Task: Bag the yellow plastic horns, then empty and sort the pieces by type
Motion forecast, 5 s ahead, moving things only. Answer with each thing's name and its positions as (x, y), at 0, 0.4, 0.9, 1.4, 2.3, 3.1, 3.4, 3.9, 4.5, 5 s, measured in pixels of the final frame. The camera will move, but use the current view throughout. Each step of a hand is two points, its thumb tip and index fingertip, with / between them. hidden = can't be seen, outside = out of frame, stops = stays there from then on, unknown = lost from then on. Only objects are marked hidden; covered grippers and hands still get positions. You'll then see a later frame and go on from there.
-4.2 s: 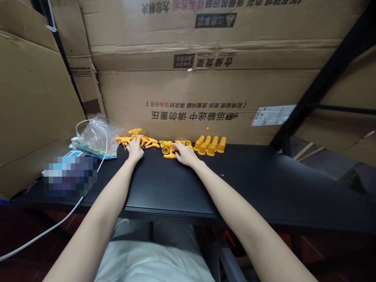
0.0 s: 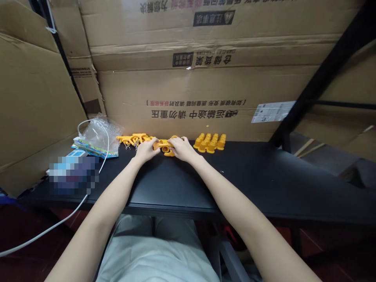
yellow T-shaped corkscrew handle: (155, 144) (157, 144) (157, 145) (156, 145) (145, 143) (145, 142) (145, 142) (141, 130) (134, 128) (142, 134)
yellow flared plastic sleeve: (169, 143) (170, 143) (171, 143) (171, 143) (218, 144) (219, 144) (220, 146) stops
left hand: (158, 148)/(158, 142) (160, 148)/(160, 143) (161, 149)/(161, 145) (159, 150)/(160, 145) (148, 147)/(151, 143) (149, 148)/(152, 143) (149, 147)/(152, 143) (148, 142)/(148, 132) (143, 139)/(138, 131) (147, 139)/(144, 136)
right hand: (171, 147)/(168, 144) (172, 146)/(170, 144) (174, 146)/(172, 143) (171, 148)/(171, 146) (216, 140)/(219, 140) (216, 146)/(219, 141) (220, 143)/(223, 138) (217, 138)/(215, 130) (201, 137)/(196, 131) (188, 142)/(183, 139)

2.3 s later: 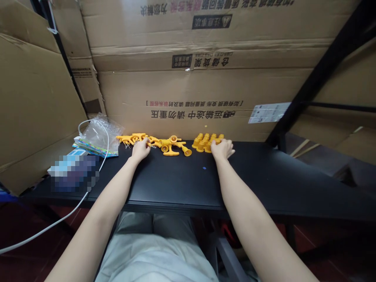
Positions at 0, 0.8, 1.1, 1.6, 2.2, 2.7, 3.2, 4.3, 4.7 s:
yellow T-shaped corkscrew handle: (145, 143) (145, 142) (145, 141) (141, 130) (134, 128) (142, 134) stops
yellow T-shaped corkscrew handle: hidden hidden hidden hidden hidden hidden hidden (174, 135) (155, 137)
yellow flared plastic sleeve: (187, 152) (187, 152) (187, 152) (187, 152) (187, 152) (187, 152) (185, 148) (183, 141) (170, 140)
left hand: (148, 146)/(150, 143) (149, 147)/(151, 143) (149, 147)/(152, 142) (148, 141)/(148, 132) (143, 139)/(138, 131) (147, 139)/(144, 136) (147, 134)/(146, 131) (166, 144)/(165, 131) (157, 146)/(160, 135)
right hand: (214, 140)/(217, 140) (214, 146)/(217, 141) (218, 143)/(221, 138) (215, 138)/(213, 131) (199, 137)/(194, 131) (187, 142)/(182, 139) (182, 148)/(180, 148) (182, 144)/(179, 140) (172, 143)/(167, 146)

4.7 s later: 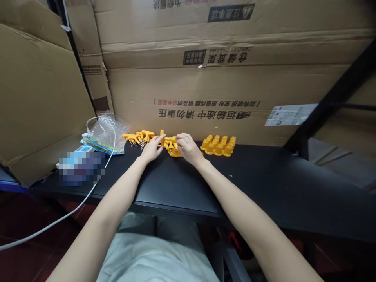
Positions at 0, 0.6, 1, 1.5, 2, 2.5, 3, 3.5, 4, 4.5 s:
yellow T-shaped corkscrew handle: (162, 137) (161, 138) (162, 142) (161, 142) (161, 143) (161, 143) (160, 142) (157, 141) (153, 140) (152, 140)
yellow flared plastic sleeve: (177, 141) (175, 145) (179, 143) (178, 143) (176, 145) (179, 144) (182, 143) (195, 139) (226, 136) (242, 149)
left hand: (163, 146)/(167, 135) (161, 143)/(166, 138) (163, 144)/(165, 138) (163, 145)/(166, 139) (163, 145)/(165, 139) (163, 145)/(165, 140) (162, 144)/(163, 138) (162, 141)/(161, 137) (158, 140)/(158, 139) (157, 142)/(158, 139)
right hand: (179, 144)/(174, 147) (172, 148)/(171, 145) (177, 144)/(174, 141) (176, 145)/(173, 142) (175, 147)/(172, 143) (177, 147)/(177, 143) (179, 144)/(178, 142) (191, 137)/(193, 138) (222, 134)/(225, 133) (238, 149)/(240, 147)

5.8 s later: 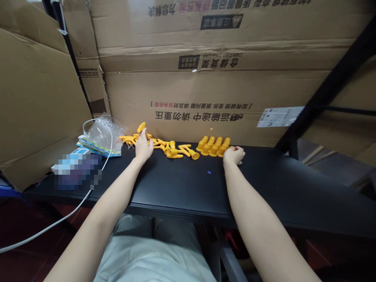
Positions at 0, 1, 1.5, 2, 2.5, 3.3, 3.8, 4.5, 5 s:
yellow T-shaped corkscrew handle: (142, 128) (140, 135) (142, 135) hidden hidden hidden hidden hidden hidden
yellow T-shaped corkscrew handle: (185, 146) (185, 146) (185, 146) (158, 139) (158, 146) (161, 140) (162, 147) (152, 141) (148, 142)
yellow flared plastic sleeve: (194, 155) (194, 155) (192, 154) (173, 144) (173, 145) (174, 145) (178, 144) (180, 145) (209, 156)
left hand: (150, 140)/(147, 128) (147, 147)/(145, 140) (148, 143)/(151, 139) (160, 145)/(163, 138) (161, 151)/(162, 146) (163, 147)/(164, 142) (166, 150)/(165, 146) (155, 144)/(154, 135) (153, 141)/(152, 142)
right hand: (233, 149)/(233, 146) (227, 141)/(228, 135) (188, 150)/(190, 151) (173, 147)/(169, 144) (173, 147)/(170, 147) (175, 146)/(170, 141) (178, 145)/(176, 144) (179, 147)/(178, 145) (203, 150)/(204, 143)

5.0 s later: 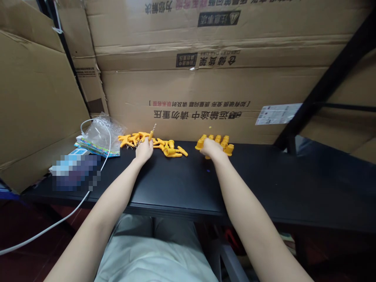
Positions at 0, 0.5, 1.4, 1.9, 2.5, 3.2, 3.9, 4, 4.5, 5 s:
yellow T-shaped corkscrew handle: (147, 142) (145, 140) (131, 132) (141, 131) (141, 136) stops
yellow T-shaped corkscrew handle: (182, 151) (182, 151) hidden hidden (174, 135) (155, 140) (161, 147) (160, 146) (159, 145) (158, 150)
yellow flared plastic sleeve: hidden hidden hidden hidden (178, 144) (169, 144) (176, 146) (174, 147) (174, 145) (173, 144)
left hand: (151, 140)/(151, 141) (150, 139)/(150, 134) (140, 140)/(142, 135) (143, 141)/(145, 136) (145, 146)/(145, 139) (157, 146)/(160, 140) (164, 150)/(165, 145) (163, 150)/(164, 144) (161, 149)/(164, 144) (165, 151)/(165, 149)

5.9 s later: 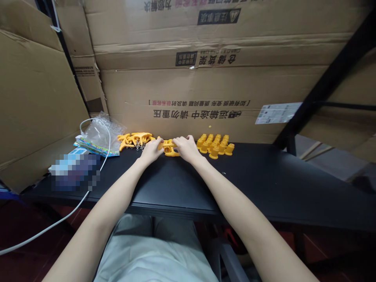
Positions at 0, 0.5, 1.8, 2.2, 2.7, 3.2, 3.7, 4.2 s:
yellow T-shaped corkscrew handle: (159, 145) (161, 153) (160, 154) (161, 154) (161, 155) (160, 154) (136, 126) (141, 130)
yellow flared plastic sleeve: (174, 143) (175, 142) (181, 143) (182, 143) (200, 152) (203, 151) (207, 150) (207, 150)
left hand: (162, 148)/(164, 144) (169, 153)/(164, 155) (167, 154)/(165, 157) (168, 153)/(166, 157) (166, 155)/(165, 159) (167, 155)/(166, 158) (138, 133)/(141, 131) (142, 136)/(146, 131)
right hand: (175, 146)/(173, 145) (176, 143)/(173, 143) (183, 143)/(179, 141) (183, 142)/(183, 139) (197, 151)/(202, 148) unknown

